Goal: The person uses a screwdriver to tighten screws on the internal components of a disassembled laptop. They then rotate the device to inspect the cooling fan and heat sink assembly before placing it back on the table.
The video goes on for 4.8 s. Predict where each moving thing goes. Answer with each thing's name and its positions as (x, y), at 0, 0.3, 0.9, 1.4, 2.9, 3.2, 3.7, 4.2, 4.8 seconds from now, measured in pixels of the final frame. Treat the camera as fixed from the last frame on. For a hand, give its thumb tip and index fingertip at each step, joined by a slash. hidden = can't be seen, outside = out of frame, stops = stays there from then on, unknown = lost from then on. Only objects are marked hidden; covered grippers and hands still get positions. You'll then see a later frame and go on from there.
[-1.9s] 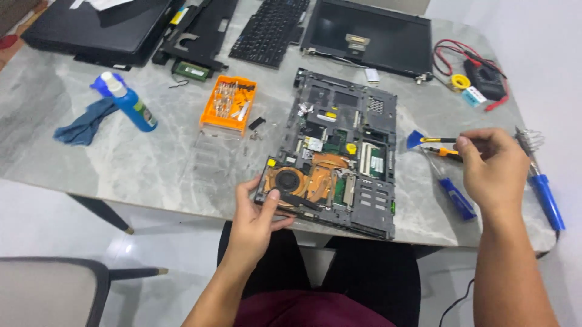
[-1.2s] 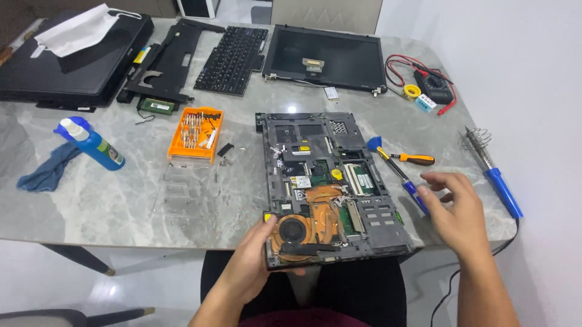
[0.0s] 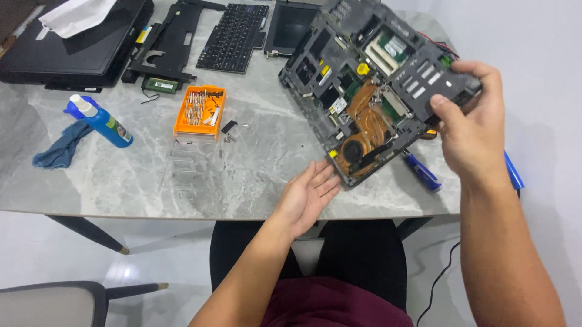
open laptop chassis with copper heat sink: (375, 86) (362, 85) (359, 79) (369, 66) (316, 95) (311, 107) (305, 123) (303, 126) (305, 129)
left hand: (313, 163)/(325, 162) (301, 159)/(309, 153) (272, 147)/(275, 136) (248, 36)/(240, 24) (204, 111)/(207, 36) (226, 153)/(201, 104) (231, 200)/(199, 134) (220, 200)/(190, 135) (217, 191)/(189, 129)
right hand: (436, 97)/(458, 69) (416, 102)/(425, 70) (428, 82)/(439, 48) (458, 38)/(487, 5) (396, 68)/(396, 54) (393, 82)/(394, 67) (382, 88)/(379, 74) (381, 90)/(378, 78) (378, 96)/(374, 85)

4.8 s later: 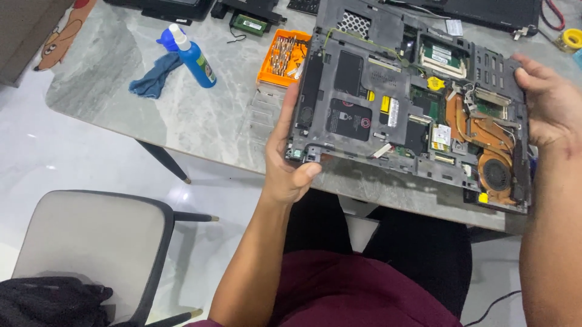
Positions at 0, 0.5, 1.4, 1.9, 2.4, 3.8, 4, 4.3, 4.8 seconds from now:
open laptop chassis with copper heat sink: (414, 104) (409, 106) (424, 113) (466, 103) (480, 106) (365, 144) (413, 116) (430, 113) (505, 103)
left hand: (320, 166)/(294, 85) (313, 160)/(288, 80) (339, 226)/(316, 106) (375, 269)/(368, 149) (384, 299)/(395, 162) (293, 231)/(269, 94) (287, 261)/(269, 103) (335, 322)/(313, 135) outside/(557, 176)
right hand: (516, 73)/(514, 58) (512, 76)/(506, 65) (505, 80)/(506, 59) (536, 63)/(544, 22) (556, 58)/(557, 26) unknown

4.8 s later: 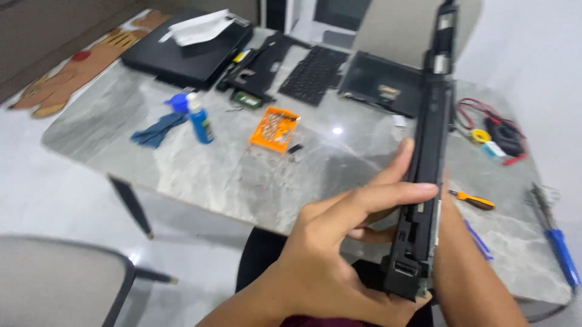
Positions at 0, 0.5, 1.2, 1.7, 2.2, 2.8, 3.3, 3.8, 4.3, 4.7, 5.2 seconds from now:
open laptop chassis with copper heat sink: (429, 173) (447, 133) (578, 123) (561, 112) (569, 103) (548, 102) (557, 90) (560, 88) (550, 82) (559, 75) (528, 102)
left hand: (416, 292)/(429, 190) (497, 199)/(523, 121) (561, 223)/outside (574, 195)/(577, 116) outside/(567, 129) (559, 156)/outside (569, 161)/(556, 119) (558, 140)/(547, 119) (562, 131)/(546, 113) outside/(568, 120) outside/(578, 124)
right hand: (442, 146)/(437, 132) (460, 134)/(465, 119) outside/(569, 129) (559, 209)/(560, 142) outside/(555, 155) outside/(579, 155) outside/(556, 139) outside/(554, 135) outside/(546, 137) outside (514, 52)/(500, 17)

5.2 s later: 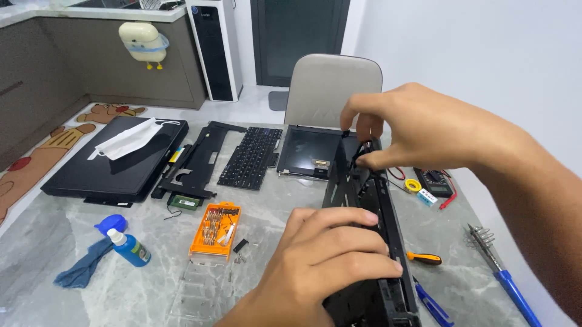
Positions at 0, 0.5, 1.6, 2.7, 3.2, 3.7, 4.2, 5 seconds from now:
open laptop chassis with copper heat sink: (371, 232) (373, 231) (313, 228) (328, 228) (331, 227) (330, 228) (301, 227) (302, 223)
left hand: (379, 324)/(397, 271) (388, 317)/(404, 272) (251, 282)/(285, 218) (223, 222)/(257, 189) (226, 223)/(252, 192) (221, 212)/(249, 186) (227, 198)/(245, 170) (230, 212)/(249, 180)
right hand: (367, 164)/(349, 133) (361, 158)/(358, 126) (365, 170)/(355, 150) (427, 191)/(411, 188) (432, 187)/(415, 181) (432, 191)/(418, 183) (324, 195)/(326, 164) (285, 189)/(295, 180)

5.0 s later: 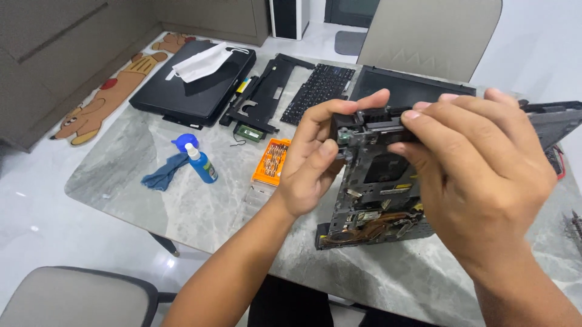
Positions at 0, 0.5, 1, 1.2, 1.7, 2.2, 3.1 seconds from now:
open laptop chassis with copper heat sink: (414, 173) (463, 179) (480, 188) (477, 189) (462, 199) (440, 202) (433, 189)
left hand: (330, 145)/(353, 112) (338, 148)/(358, 117) (341, 154)/(358, 122) (340, 159)/(361, 129) (344, 162)/(392, 133) (338, 154)/(372, 140) (374, 213)/(371, 168)
right hand: (397, 130)/(412, 120) (412, 139)/(423, 131) (426, 154)/(431, 137) (422, 161)/(428, 146) (408, 170)/(421, 142) (354, 230)/(404, 174) (376, 223)/(383, 220)

